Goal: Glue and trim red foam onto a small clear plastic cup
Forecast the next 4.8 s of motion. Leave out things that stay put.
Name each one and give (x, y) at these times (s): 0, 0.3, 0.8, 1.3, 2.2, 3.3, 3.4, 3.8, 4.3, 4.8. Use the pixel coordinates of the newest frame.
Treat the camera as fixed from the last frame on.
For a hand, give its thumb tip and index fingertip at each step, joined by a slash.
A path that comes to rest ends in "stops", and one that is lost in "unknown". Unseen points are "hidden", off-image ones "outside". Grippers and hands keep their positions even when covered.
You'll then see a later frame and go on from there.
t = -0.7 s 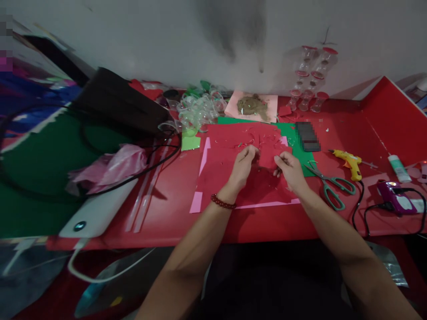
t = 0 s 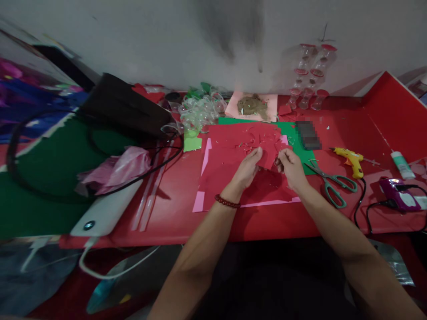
small clear plastic cup: hidden hidden hidden (267, 158) (268, 152) (254, 146) (255, 147) (268, 155) (275, 156) (273, 162)
small red foam piece: (269, 158) (268, 159) (269, 153) (267, 162) (264, 179) stops
left hand: (265, 146)/(265, 153) (262, 146)/(266, 151) (260, 138)/(269, 148) (263, 145)/(262, 148) (263, 149)/(268, 144) (246, 138)/(254, 138) (250, 141)/(255, 140) (266, 151)/(269, 147) (277, 149)/(276, 150) (272, 147)/(276, 158)
right hand: (276, 150)/(279, 159) (271, 156)/(276, 163) (277, 154)/(278, 153) (276, 154)/(271, 152) (286, 145)/(283, 153) (280, 151)/(281, 151) (283, 152)/(282, 150) (262, 162)/(267, 157) (274, 153)/(273, 160) (272, 158)/(270, 154)

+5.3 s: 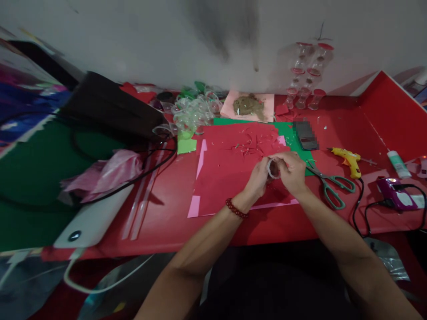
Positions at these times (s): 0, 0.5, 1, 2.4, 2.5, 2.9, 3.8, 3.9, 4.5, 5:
small clear plastic cup: (273, 168) (275, 167) (277, 167) (283, 164) (285, 162) (274, 159) (269, 164) (272, 165) (276, 165) (278, 162)
left hand: (269, 157)/(271, 167) (269, 158)/(274, 165) (271, 155)/(274, 167) (285, 162)/(283, 162) (285, 164)/(283, 159) (272, 158)/(270, 152) (269, 159)/(269, 156) (273, 161)/(273, 158) (280, 164)/(272, 160) (281, 166)/(272, 159)
right hand: (274, 156)/(267, 161) (276, 152)/(272, 159) (279, 147)/(278, 155) (282, 144)/(283, 155) (286, 142)/(286, 153) (285, 146)/(283, 146) (269, 152)/(269, 153) (269, 151)/(270, 157) (275, 152)/(275, 160) (282, 145)/(279, 153)

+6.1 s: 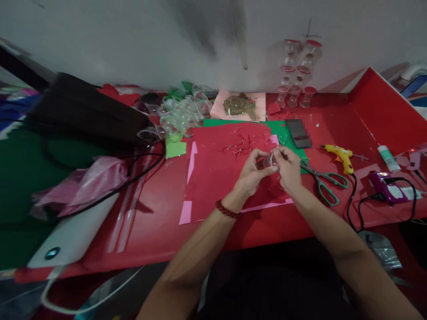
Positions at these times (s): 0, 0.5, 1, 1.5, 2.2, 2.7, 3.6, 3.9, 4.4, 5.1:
small clear plastic cup: (269, 161) (270, 161) (261, 159) (270, 164) (265, 161) (272, 162) (270, 165) (269, 163) (259, 155) (267, 163)
left hand: (281, 170)/(266, 158) (278, 170)/(266, 157) (273, 168)/(265, 154) (276, 169)/(266, 160) (272, 170)/(262, 155) (278, 171)/(268, 157) (273, 164)/(264, 159) (268, 163)/(262, 155) (260, 157)/(256, 144) (272, 165)/(267, 156)
right hand: (274, 148)/(274, 155) (283, 139)/(284, 152) (266, 149)/(267, 151) (273, 148)/(271, 153) (267, 151)/(267, 153) (282, 144)/(281, 150) (274, 148)/(273, 155) (282, 141)/(282, 149) (280, 140)/(281, 152) (272, 150)/(275, 161)

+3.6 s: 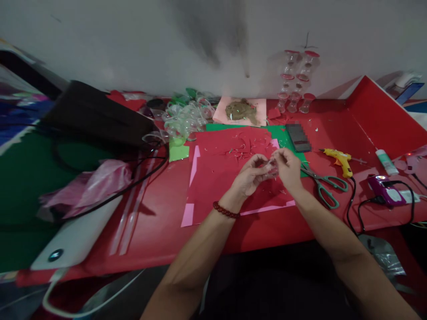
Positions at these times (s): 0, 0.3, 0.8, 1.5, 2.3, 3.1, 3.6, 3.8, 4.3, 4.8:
small clear plastic cup: (270, 168) (269, 166) (260, 158) (268, 166) (264, 160) (264, 156) (264, 159) (260, 157) (259, 157) (254, 155)
left hand: (274, 168)/(265, 163) (269, 166)/(263, 158) (261, 160)/(258, 148) (272, 168)/(268, 160) (267, 163)/(262, 150) (269, 164)/(265, 148) (267, 164)/(265, 150) (260, 160)/(262, 149) (261, 160)/(260, 149) (249, 149)/(256, 148)
right hand: (274, 152)/(273, 158) (283, 145)/(282, 153) (280, 144)/(281, 156) (273, 154)/(276, 164) (273, 149)/(271, 155) (274, 151)/(273, 155) (271, 152)/(273, 159) (277, 147)/(280, 158) (268, 155)/(268, 162) (273, 156)/(272, 158)

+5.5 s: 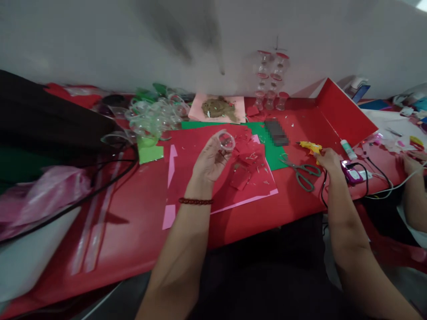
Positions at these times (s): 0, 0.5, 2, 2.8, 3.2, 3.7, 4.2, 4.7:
small clear plastic cup: (225, 143) (226, 142) (239, 150) (239, 151) (240, 151) (240, 151) (238, 152) (234, 151)
yellow hot glue gun: (313, 149) hidden (267, 147) stops
left hand: (219, 133)/(223, 133) (224, 137)/(223, 133) (235, 144)/(239, 142) (235, 143)/(238, 144) (235, 143)/(237, 145) (234, 142)/(239, 145) (229, 143)/(237, 145) (226, 140)/(234, 145)

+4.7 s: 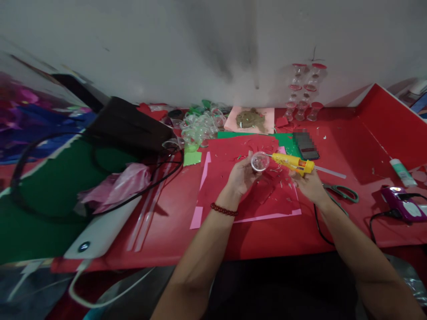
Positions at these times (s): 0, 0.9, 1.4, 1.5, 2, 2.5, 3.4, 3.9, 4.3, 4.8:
yellow hot glue gun: (295, 164) (294, 165) (292, 167) (292, 167) (290, 168) (288, 171) (288, 171) (294, 166) stops
left hand: (253, 152)/(260, 157) (249, 149)/(255, 156) (244, 148)/(253, 154) (244, 148)/(253, 153) (245, 145)/(251, 153) (245, 144)/(251, 153) (254, 148)/(259, 158) (258, 151)/(263, 158) stops
right hand: (288, 170)/(292, 177) (285, 171)/(292, 178) (283, 173)/(292, 180) (283, 173)/(291, 180) (281, 175)/(285, 176) (278, 178)/(289, 182) (278, 179)/(286, 183) (284, 171)/(289, 176) (285, 170)/(288, 174) (282, 174)/(286, 179)

